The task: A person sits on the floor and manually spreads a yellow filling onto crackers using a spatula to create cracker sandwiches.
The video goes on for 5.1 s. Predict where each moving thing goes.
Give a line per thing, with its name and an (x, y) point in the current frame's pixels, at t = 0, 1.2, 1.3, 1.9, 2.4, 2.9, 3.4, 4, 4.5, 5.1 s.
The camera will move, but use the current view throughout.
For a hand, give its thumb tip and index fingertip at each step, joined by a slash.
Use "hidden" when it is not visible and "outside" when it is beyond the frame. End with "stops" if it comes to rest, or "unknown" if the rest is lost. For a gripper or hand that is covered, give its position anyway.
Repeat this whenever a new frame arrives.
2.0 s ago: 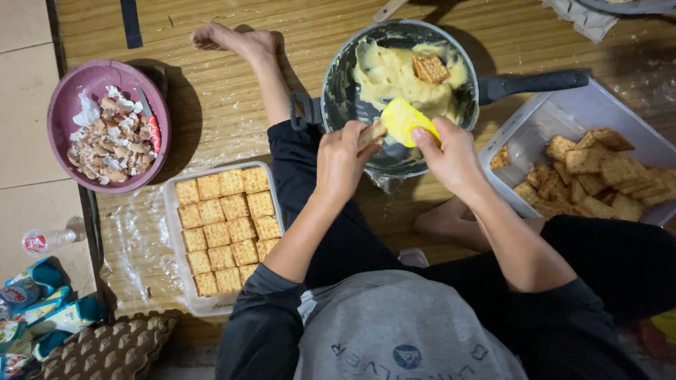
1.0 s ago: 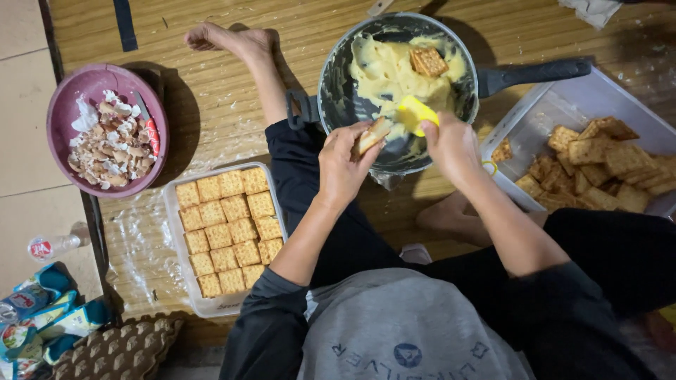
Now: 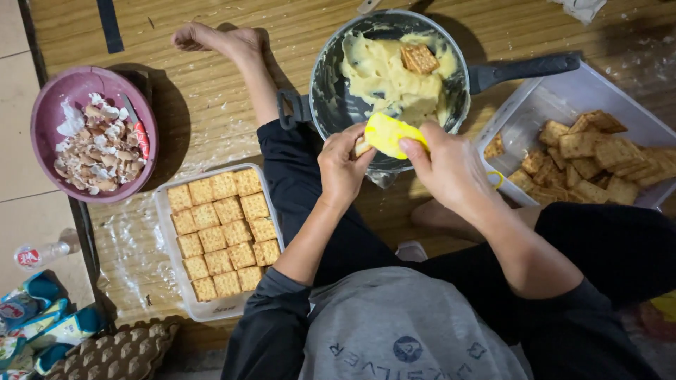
yellow spatula: (396, 136) (439, 115) (411, 120) (400, 127) (417, 119) (456, 131) (410, 124) (453, 120) (452, 108) (406, 124)
cracker sandwich with yellow filling: (363, 145) (361, 132) (366, 132) (365, 137) (375, 132) (374, 123) (373, 133) (369, 121) (370, 131) (370, 131)
left hand: (382, 144)/(372, 126) (378, 141)/(363, 125) (383, 138)/(369, 125) (384, 139)/(372, 125) (391, 136)/(379, 120) (390, 127)/(372, 115) (391, 131)/(382, 117) (381, 129)/(367, 115) (383, 141)/(369, 122) (385, 137)/(375, 122)
right hand: (405, 143)/(424, 145) (439, 128)/(458, 133) (413, 130)/(429, 132) (407, 134)/(424, 142) (424, 125)/(440, 134) (463, 131)/(473, 138) (412, 132)/(431, 135) (460, 121)/(472, 131) (450, 117)/(465, 123) (412, 129)/(428, 138)

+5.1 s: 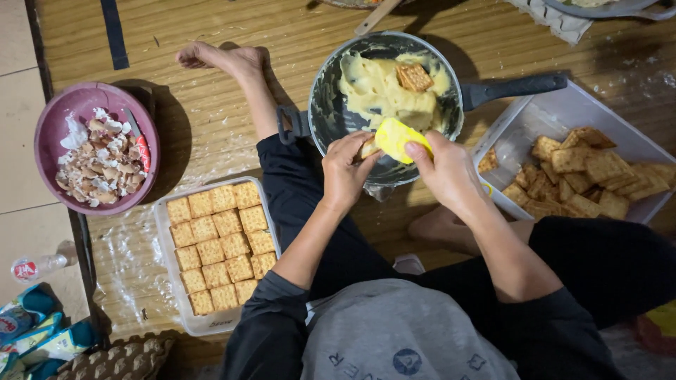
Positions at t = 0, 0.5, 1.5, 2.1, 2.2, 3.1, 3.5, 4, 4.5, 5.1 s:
yellow spatula: (404, 141) (405, 140) (474, 144) (413, 132) (422, 130) (416, 133) (413, 136) (415, 137) (457, 135) (421, 137)
cracker sandwich with yellow filling: (369, 148) (372, 147) (377, 137) (378, 143) stops
right hand: (409, 146)/(425, 155) (410, 144)/(426, 153) (483, 146)/(496, 154) (416, 140)/(431, 145) (427, 133)/(443, 141) (417, 142)/(429, 149) (417, 140)/(433, 149) (418, 142)/(434, 150) (465, 139)/(466, 148) (421, 142)/(441, 150)

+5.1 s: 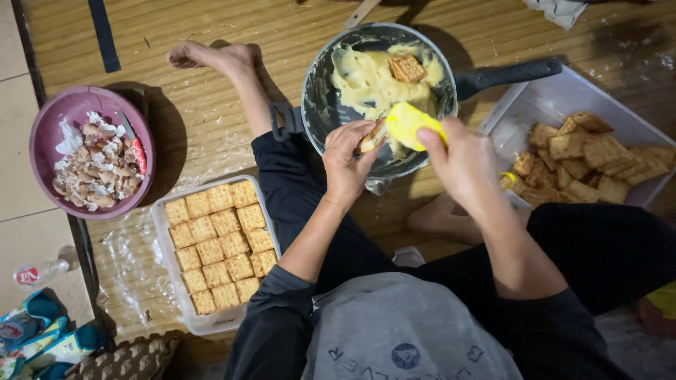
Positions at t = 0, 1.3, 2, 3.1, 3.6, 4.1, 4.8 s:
yellow spatula: (416, 127) (472, 129) (407, 129) (434, 115) (391, 137) (427, 113) (365, 151)
cracker sandwich with yellow filling: (374, 136) (362, 140) (370, 140) (356, 141) (355, 144) (345, 142) (323, 170)
left hand: (389, 142)/(374, 130) (376, 150)/(351, 119) (382, 143)/(373, 128) (366, 147)/(353, 135) (367, 144)/(356, 137) (333, 137)/(344, 141) (308, 167)/(326, 168)
right hand: (417, 132)/(437, 140) (480, 131)/(497, 139) (410, 134)/(426, 140) (431, 124)/(446, 132) (397, 141)/(415, 146) (437, 123)/(440, 138) (369, 167)/(373, 171)

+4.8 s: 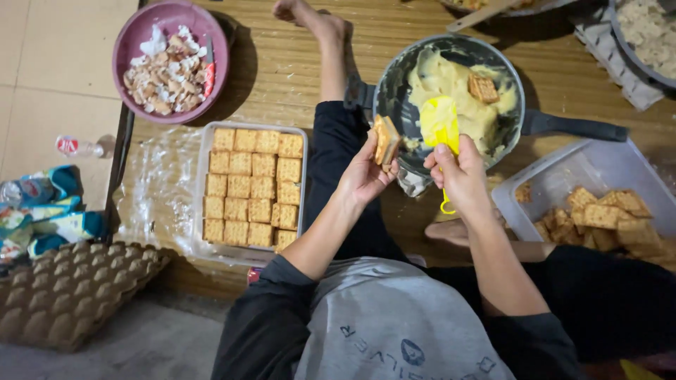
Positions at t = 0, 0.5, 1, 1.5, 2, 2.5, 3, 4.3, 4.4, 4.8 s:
yellow spatula: (441, 129) (459, 135) (473, 138) (443, 150) (450, 147) (457, 147) (450, 151) (479, 131) (455, 148) (430, 157)
cracker sandwich with yellow filling: (386, 140) (407, 163) (418, 166) (407, 141) (410, 145) (415, 146) (411, 145) (304, 186) (316, 178) (395, 151)
left hand: (375, 132)/(388, 140) (409, 183)/(401, 139) (427, 186)/(424, 157) (416, 145)/(412, 130) (417, 145)/(414, 133) (425, 158)/(419, 131) (414, 151)/(415, 135) (308, 185)/(301, 176) (325, 183)/(309, 171) (402, 152)/(393, 145)
right hand: (440, 144)/(441, 149) (413, 179)/(445, 145) (429, 179)/(460, 140) (450, 162)/(464, 167) (455, 161)/(470, 166) (460, 158)/(471, 164) (458, 163)/(468, 173) (482, 140)/(489, 148) (453, 149)/(457, 161) (439, 161)/(431, 174)

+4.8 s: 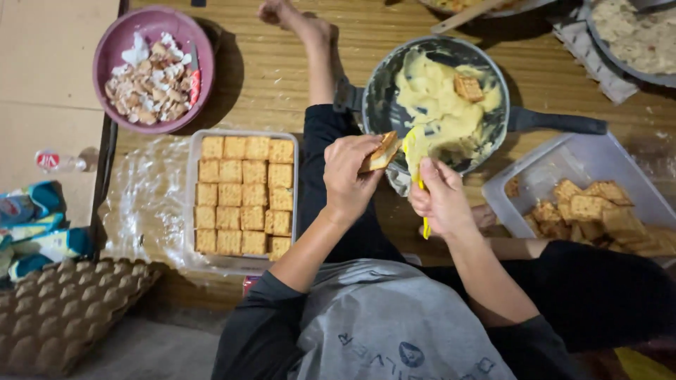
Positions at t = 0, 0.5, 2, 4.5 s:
yellow spatula: (417, 156) (415, 159) (481, 155) (606, 100)
cracker sandwich with yellow filling: (382, 152) (392, 152) (375, 151) (296, 260)
left hand: (390, 153)/(380, 146) (406, 149)/(399, 143) (374, 152)/(367, 138) (295, 256)/(287, 237)
right hand: (426, 160)/(419, 173) (424, 161)/(417, 175) (487, 159)/(489, 173) (615, 123)/(614, 143)

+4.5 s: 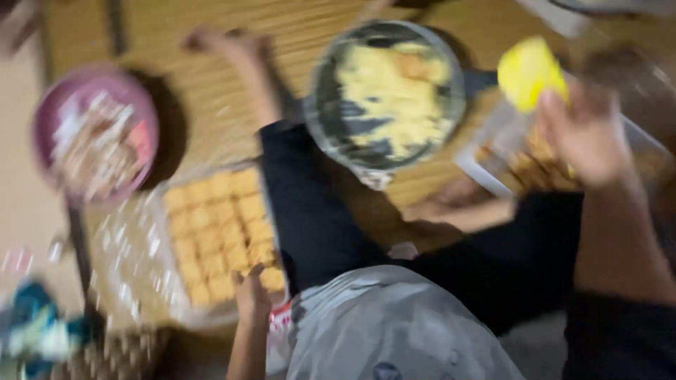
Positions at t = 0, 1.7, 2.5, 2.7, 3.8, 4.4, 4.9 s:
yellow spatula: (534, 77) outside outside outside (416, 127) (383, 130) (335, 138)
cracker sandwich with yellow filling: (271, 279) (248, 268) stops
square cracker: hidden (599, 148) (429, 71) (430, 71) (328, 195) (324, 187) (301, 173)
square cracker: hidden (604, 143) (429, 71) (430, 70) (413, 70) stops
left hand: (268, 278)/(256, 260) (610, 158)/(600, 139) (430, 92)/(424, 59) (434, 98)/(424, 58) (326, 203)/(327, 184) (320, 193)/(323, 179) (293, 182)/(298, 165)
right hand: (547, 101)/(550, 120) outside outside outside (427, 125)/(432, 126) (389, 134)/(398, 133) (341, 137)/(345, 146)

